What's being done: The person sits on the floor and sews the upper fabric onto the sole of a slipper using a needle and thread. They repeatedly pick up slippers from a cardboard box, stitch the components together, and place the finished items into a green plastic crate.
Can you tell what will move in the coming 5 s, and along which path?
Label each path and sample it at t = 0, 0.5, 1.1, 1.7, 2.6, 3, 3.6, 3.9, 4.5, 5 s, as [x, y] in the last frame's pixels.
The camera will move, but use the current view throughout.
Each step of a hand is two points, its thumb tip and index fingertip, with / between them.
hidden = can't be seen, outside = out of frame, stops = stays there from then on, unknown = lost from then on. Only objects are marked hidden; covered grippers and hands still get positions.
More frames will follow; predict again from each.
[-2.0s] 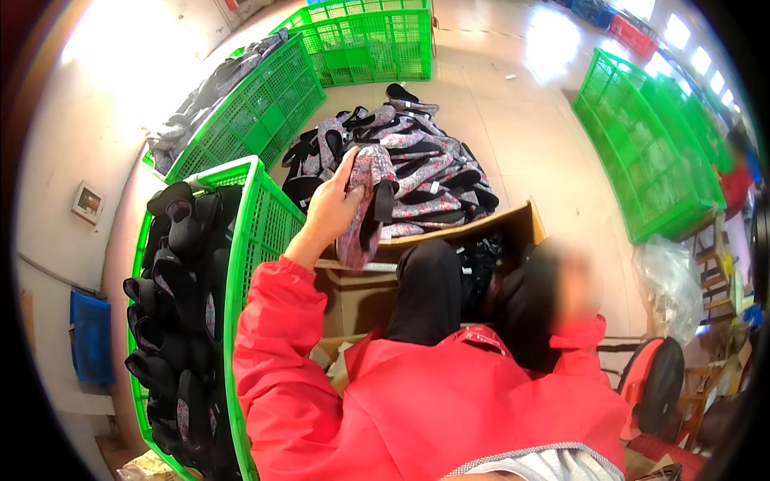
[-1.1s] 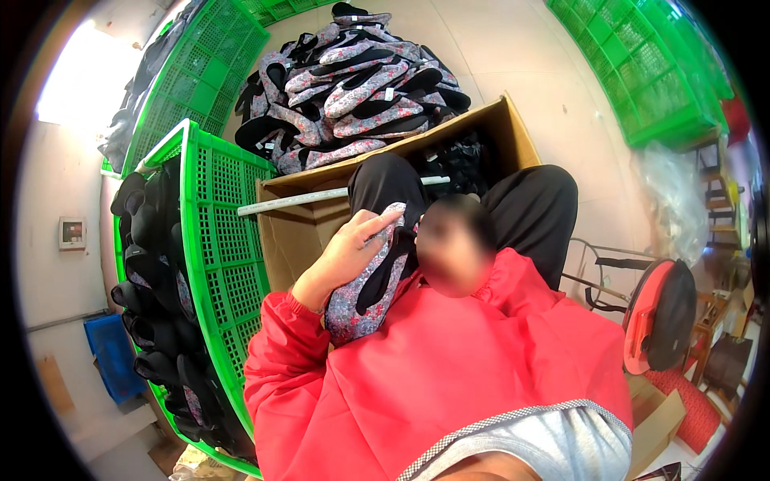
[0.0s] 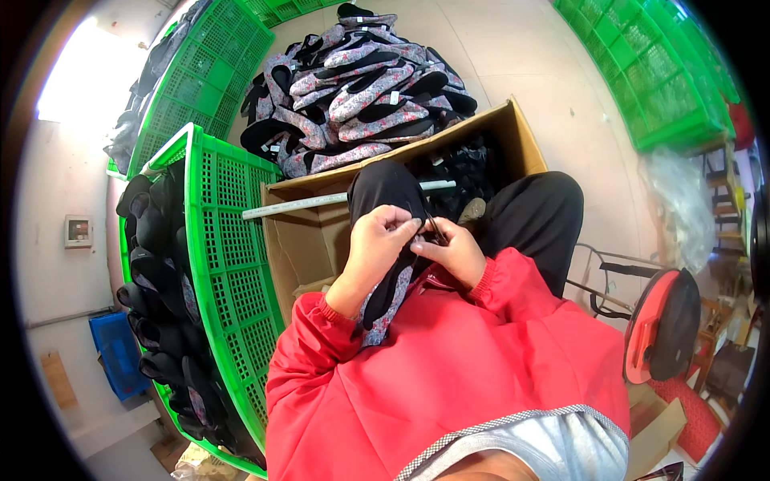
small metal thread snips: [434, 228] [450, 215] [448, 239] [435, 234] [433, 231] [443, 237] [449, 219] [457, 203] [428, 230] [432, 232]
left hand: [413, 223]/[411, 224] [406, 219]/[409, 219] [418, 217]/[407, 222] [427, 209]/[424, 219] [432, 206]/[429, 214] [409, 190]/[409, 189] [419, 230]/[418, 225] [411, 214]/[410, 216] [412, 207]/[410, 208] [401, 199]/[403, 200]
right hand: [414, 245]/[417, 235] [430, 223]/[432, 222] [459, 227]/[447, 226] [435, 229]/[438, 237] [435, 227]/[436, 234] [448, 239]/[444, 240] [433, 228]/[437, 231] [449, 207]/[450, 205] [426, 230]/[430, 233] [432, 226]/[433, 233]

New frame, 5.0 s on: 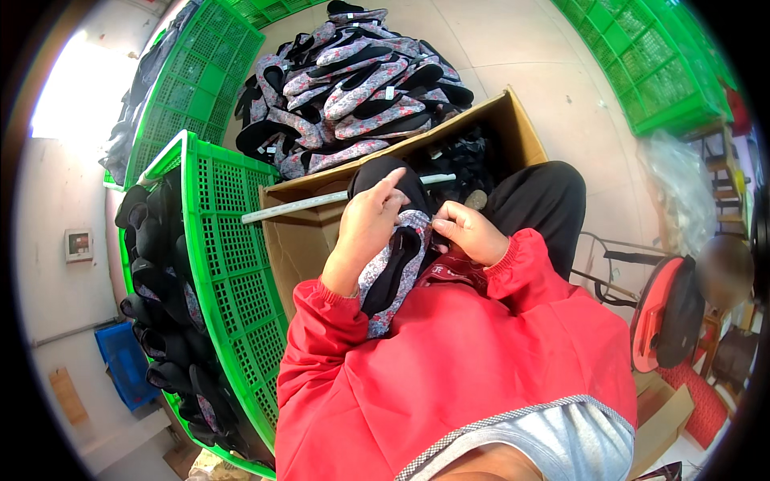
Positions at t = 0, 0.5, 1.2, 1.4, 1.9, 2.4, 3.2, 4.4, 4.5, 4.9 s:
small metal thread snips: [434, 228] [424, 239] [415, 244] [414, 245] [412, 241] [414, 241] [419, 240] [428, 246] [432, 248] [442, 229]
left hand: [401, 197]/[403, 198] [399, 251]/[393, 244] stops
right hand: [434, 223]/[435, 229] [434, 235]/[432, 245] [422, 242]/[424, 251] [420, 242]/[425, 251] [418, 239]/[419, 248] [419, 238]/[419, 248] [431, 234]/[425, 245] [430, 250]/[429, 245] [436, 242]/[432, 240] [431, 237]/[432, 219]

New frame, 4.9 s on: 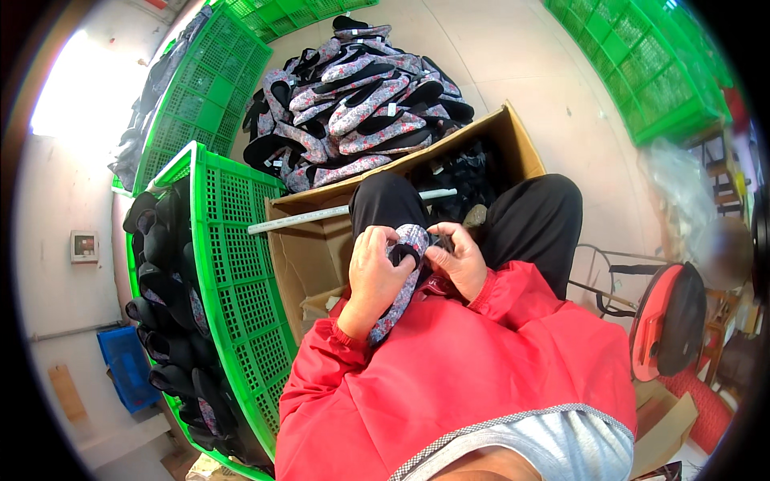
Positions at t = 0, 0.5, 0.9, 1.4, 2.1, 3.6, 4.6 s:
black slipper with floral lining: [403, 279] [404, 285] [399, 272] [433, 241] [423, 286] [395, 241] [403, 244]
small metal thread snips: [440, 242] [438, 240] [431, 211] [454, 167] [443, 246] [444, 234] [454, 231]
left hand: [404, 256]/[395, 239] [409, 257]/[400, 248] [410, 218]/[399, 212] [421, 195]/[412, 168] [409, 278]/[413, 272] [351, 237]/[373, 210] [374, 237]/[370, 221]
right hand: [429, 249]/[430, 232] [426, 245]/[430, 230] [415, 228]/[424, 191] [447, 180]/[443, 161] [444, 270]/[429, 261] [418, 243]/[406, 228] [432, 243]/[441, 239]

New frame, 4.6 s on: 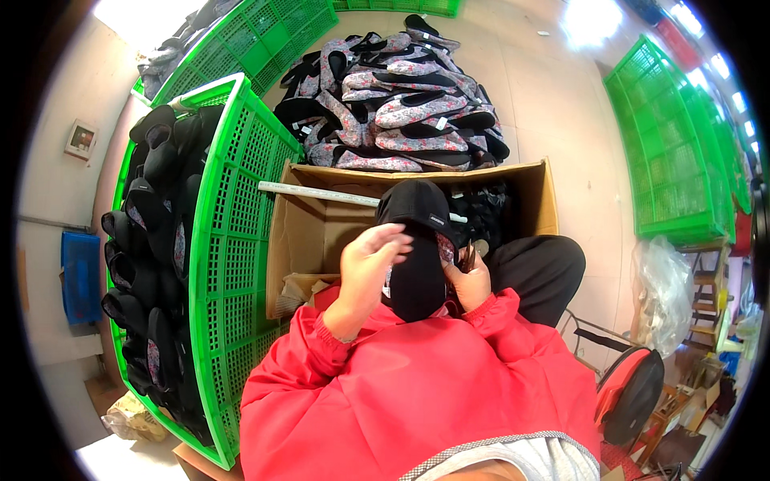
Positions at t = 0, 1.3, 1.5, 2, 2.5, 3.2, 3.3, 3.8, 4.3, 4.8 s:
black slipper with floral lining: [419, 255] [394, 241] [390, 237] [391, 224] [405, 232] [402, 231] [403, 230] [451, 218] [476, 256] [437, 257]
small metal thread snips: [467, 257] [455, 262] [453, 267] [444, 259] [486, 247] [510, 230] [515, 230] [519, 244] [484, 253] [452, 262]
left hand: [397, 239]/[397, 222] [360, 213]/[351, 218] [352, 204]/[342, 211] [356, 205]/[358, 206] [403, 230]/[405, 217] [411, 231]/[413, 219] [412, 231]/[414, 221] [466, 232]/[470, 224] [468, 238]/[469, 246] [419, 248]/[407, 253]
right hand: [442, 262]/[453, 261] [440, 263]/[436, 245] [437, 281]/[430, 249] [426, 280]/[432, 243] [456, 250]/[461, 233] [493, 225]/[490, 227] [495, 226]/[490, 235] [493, 247]/[497, 222] [489, 270]/[492, 255] [432, 278]/[432, 264]

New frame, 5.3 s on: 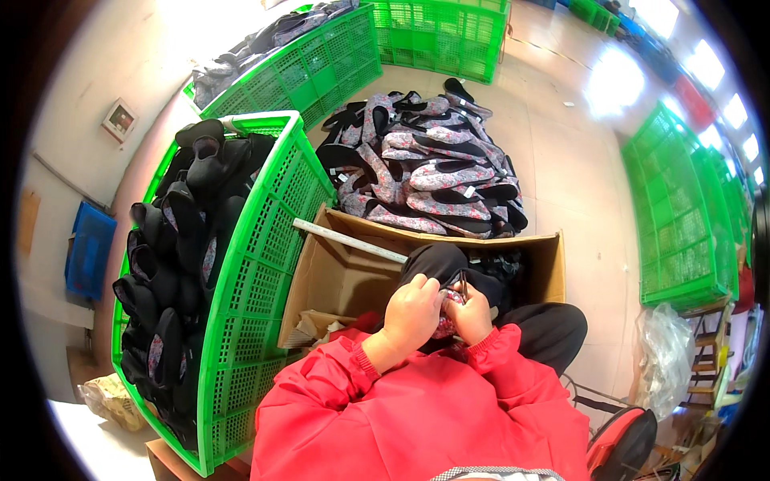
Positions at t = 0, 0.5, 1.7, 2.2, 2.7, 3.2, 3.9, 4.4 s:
small metal thread snips: [463, 286] [476, 263] [516, 281] [474, 283] [460, 291] [519, 278] [489, 287] [468, 302]
left hand: [442, 294]/[433, 296] [447, 314]/[430, 298] [409, 288]/[407, 281] [400, 298]/[424, 273] [425, 294]/[426, 271] [423, 298]/[425, 277] [423, 299]/[424, 278] [426, 312]/[431, 295]
right hand: [442, 299]/[447, 296] [451, 275]/[455, 272] [486, 284]/[483, 272] [450, 295]/[456, 284] [445, 296]/[450, 286] [496, 272]/[496, 279] [470, 278]/[472, 284] [451, 308]/[454, 294]

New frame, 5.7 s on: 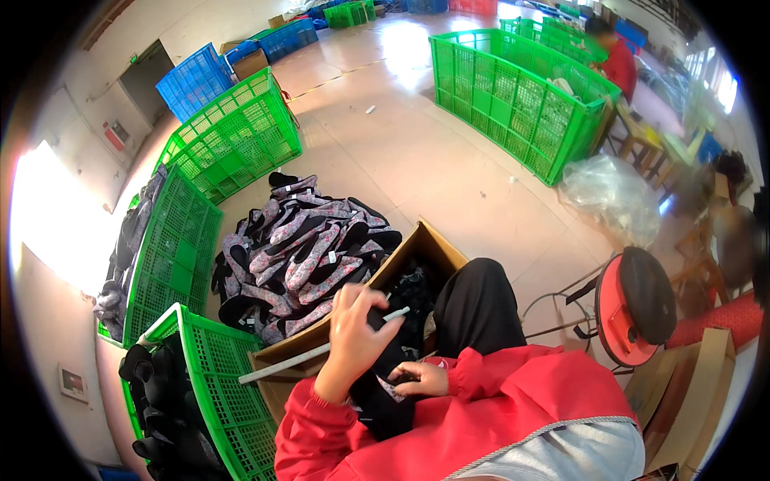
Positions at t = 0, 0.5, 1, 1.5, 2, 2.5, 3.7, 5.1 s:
small metal thread snips: hidden [481, 296] [493, 290] stops
left hand: [393, 322]/[380, 308] [444, 302]/[440, 270] [466, 301]/[465, 274] [472, 294]/[469, 270] [475, 292]/[470, 276] [473, 288]/[468, 283] [464, 286]/[454, 269] [458, 293]/[452, 265]
right hand: [398, 391]/[390, 379] [454, 315]/[459, 267] [466, 307]/[469, 263] [475, 298]/[474, 261] [478, 292]/[474, 261] [474, 290]/[471, 263] [470, 292]/[469, 265] [471, 296]/[469, 262]

